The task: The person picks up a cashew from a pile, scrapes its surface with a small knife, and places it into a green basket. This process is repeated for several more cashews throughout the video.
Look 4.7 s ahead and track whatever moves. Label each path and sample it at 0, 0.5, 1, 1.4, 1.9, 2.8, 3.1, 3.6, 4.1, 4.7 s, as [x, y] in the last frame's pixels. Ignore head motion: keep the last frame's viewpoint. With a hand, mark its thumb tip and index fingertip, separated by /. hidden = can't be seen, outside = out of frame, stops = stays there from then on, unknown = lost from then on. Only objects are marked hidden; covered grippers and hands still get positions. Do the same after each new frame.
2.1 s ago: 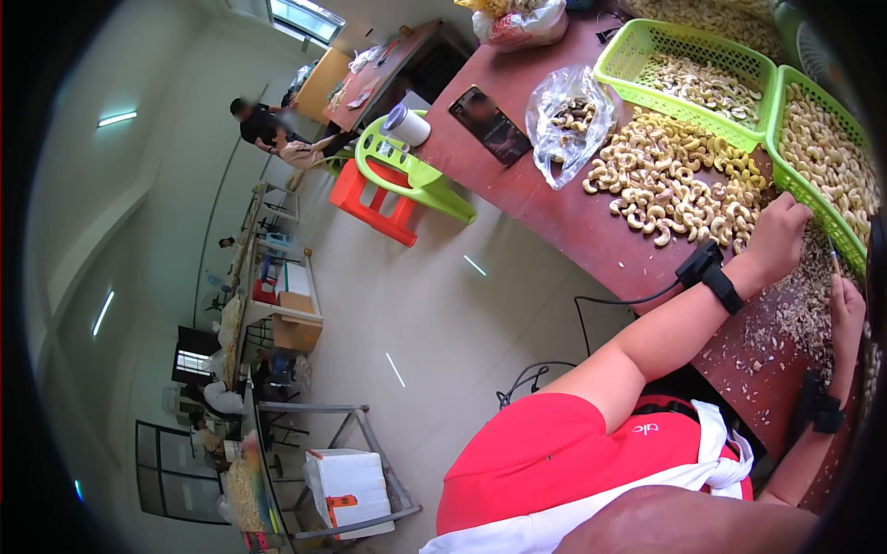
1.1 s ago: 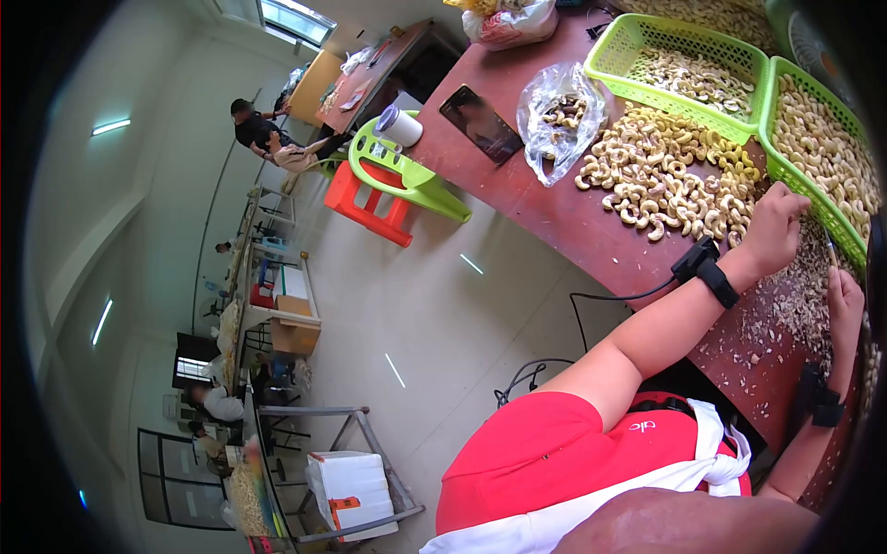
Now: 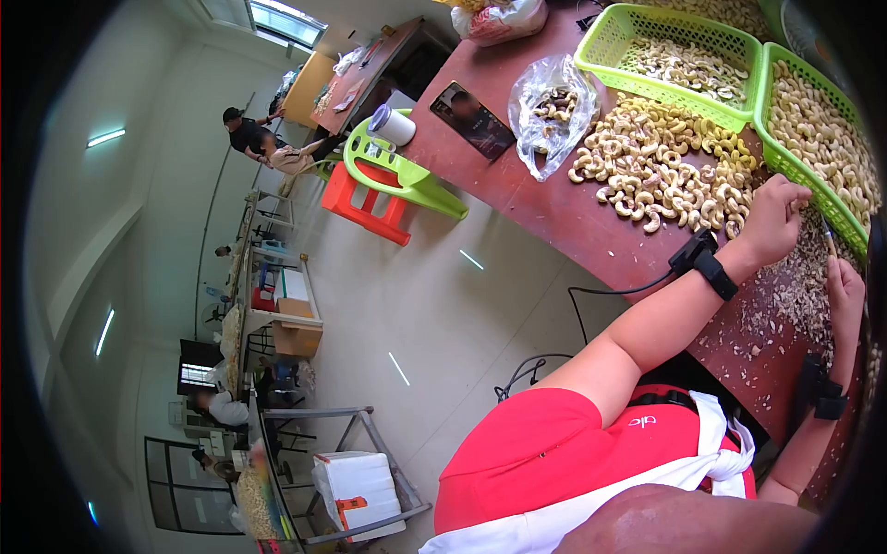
left hand: [793, 212]/[804, 197] [793, 212]/[804, 201] [793, 210]/[803, 201] [793, 210]/[803, 201] [792, 212]/[804, 202] [791, 212]/[803, 202] [790, 212]/[802, 202] [788, 209]/[797, 204] [797, 221]/[806, 208] [811, 228]/[816, 196]

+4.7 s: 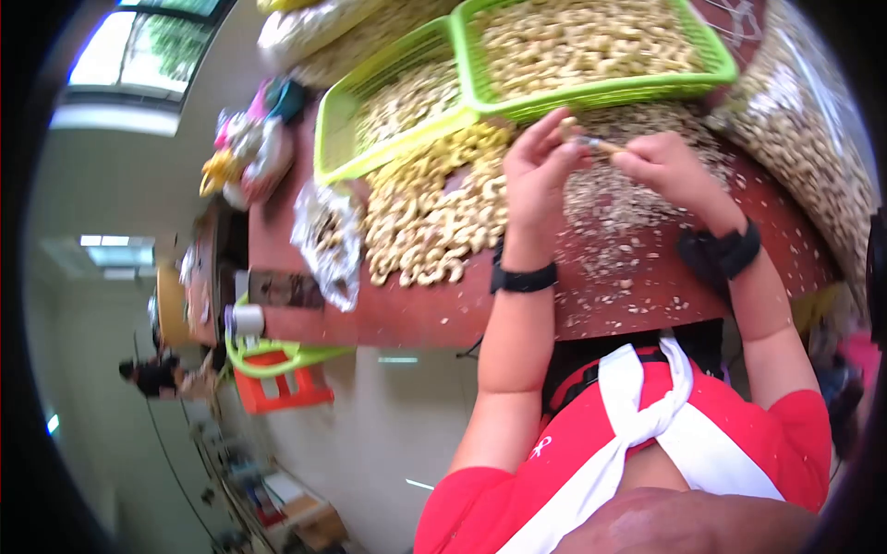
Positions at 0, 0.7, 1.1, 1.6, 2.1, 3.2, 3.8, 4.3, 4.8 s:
small wooden-handled knife: [604, 145] [602, 148] [604, 149] [605, 141] [606, 138] [605, 140] [609, 133] [612, 127] [625, 118]
left hand: [575, 147]/[561, 112] [568, 145]/[556, 112] [573, 146]/[560, 109] [577, 144]/[570, 112] [578, 140]/[570, 106] [583, 140]/[588, 123] [590, 148]/[580, 127] [568, 141]/[565, 122] [565, 143]/[557, 126]
right hand: [618, 157]/[639, 175] [619, 160]/[635, 192] [619, 159]/[641, 189] [619, 155]/[634, 184] [622, 152]/[639, 179] [617, 155]/[637, 178] [622, 145]/[638, 170] [625, 140]/[645, 166] [633, 124]/[652, 145]

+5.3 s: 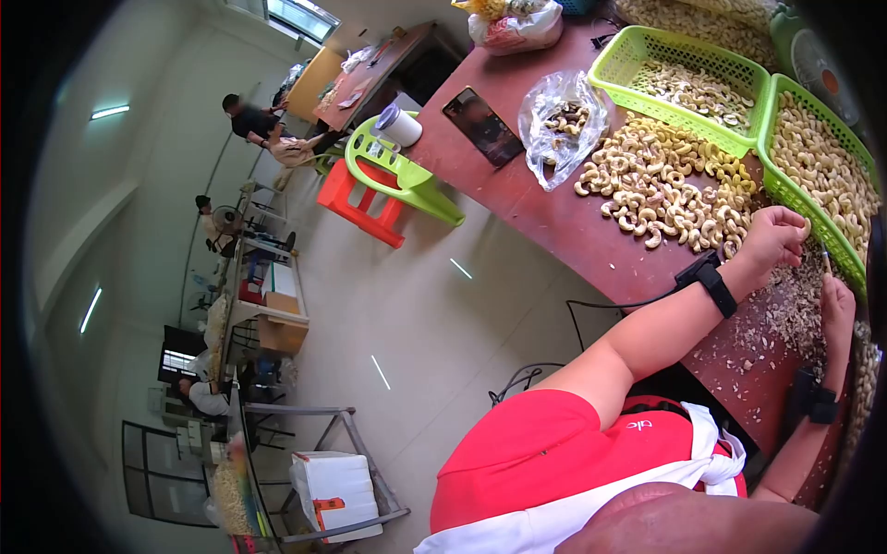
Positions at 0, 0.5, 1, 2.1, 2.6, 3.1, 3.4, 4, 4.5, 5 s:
right hand: [829, 276]/[827, 301] [831, 277]/[830, 299] [833, 278]/[831, 300] [837, 279]/[834, 301] [837, 280]/[834, 301] [838, 290]/[832, 281] [835, 290]/[830, 281] [837, 282]/[831, 306] [838, 284]/[834, 304] [837, 288]/[836, 299]

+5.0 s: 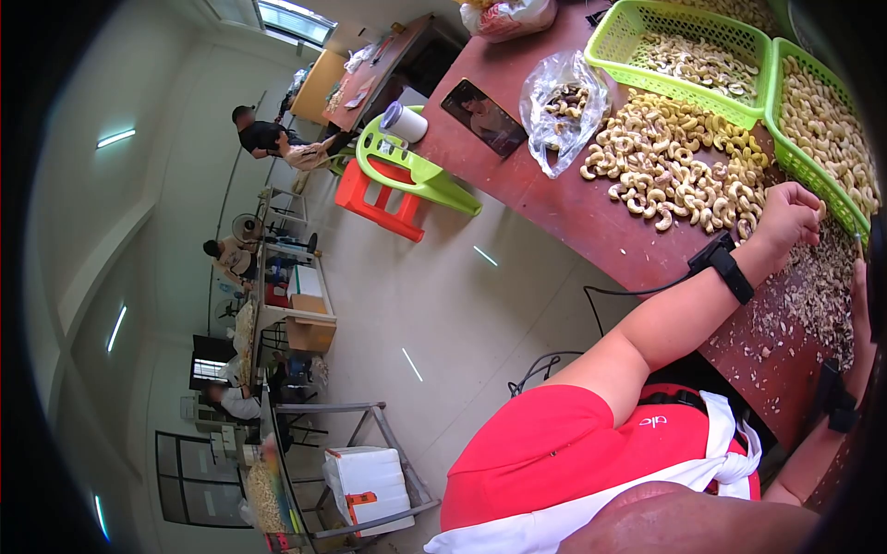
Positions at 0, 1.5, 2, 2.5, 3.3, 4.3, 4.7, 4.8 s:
small wooden-handled knife: [859, 249] [855, 247] [837, 246] stops
left hand: [815, 219]/[813, 204] [818, 210]/[821, 189] [830, 229]/[833, 206] stops
right hand: [855, 270]/[855, 281] [856, 269]/[850, 296] [841, 269]/[835, 294] stops

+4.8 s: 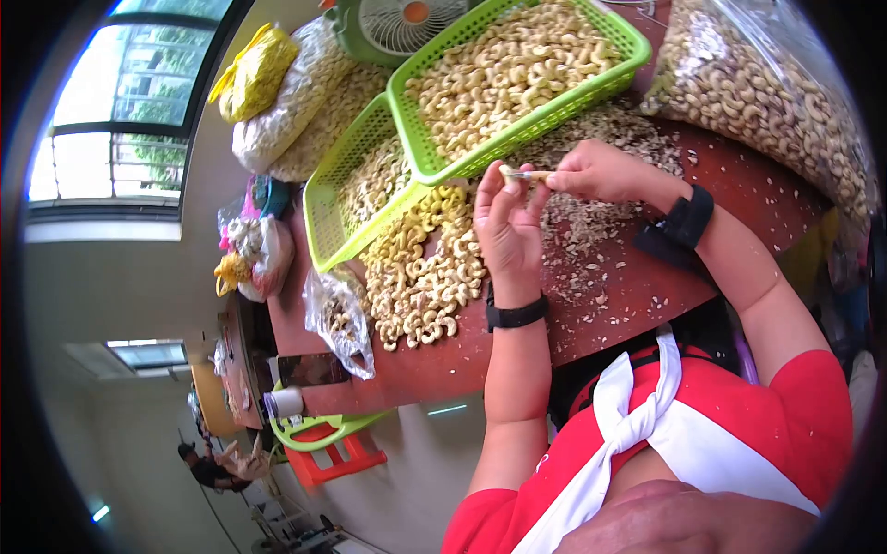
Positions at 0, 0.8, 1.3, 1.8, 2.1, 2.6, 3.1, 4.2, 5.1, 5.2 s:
small wooden-handled knife: [535, 175] [555, 148] [560, 136] [560, 138] [561, 137] [562, 136] [562, 136] [549, 138] stops
pale cashew nut: [507, 173] [493, 186] [493, 185] [492, 186] [493, 185] [492, 184] [490, 185] [457, 184] hidden hidden
left hand: [514, 187]/[500, 166] [497, 194]/[483, 180] [496, 194]/[481, 182] [497, 194]/[482, 181] [496, 193]/[483, 180] [495, 193]/[482, 181] [495, 193]/[481, 182] [463, 196]/[436, 178] [483, 217]/[482, 214] [485, 218]/[482, 211]
right hand: [550, 182]/[578, 200] [563, 149]/[588, 161] [571, 138]/[595, 151] [571, 138]/[596, 152] [572, 136]/[597, 150] [574, 133]/[597, 148] [574, 134]/[597, 149] [561, 148]/[589, 163] stops

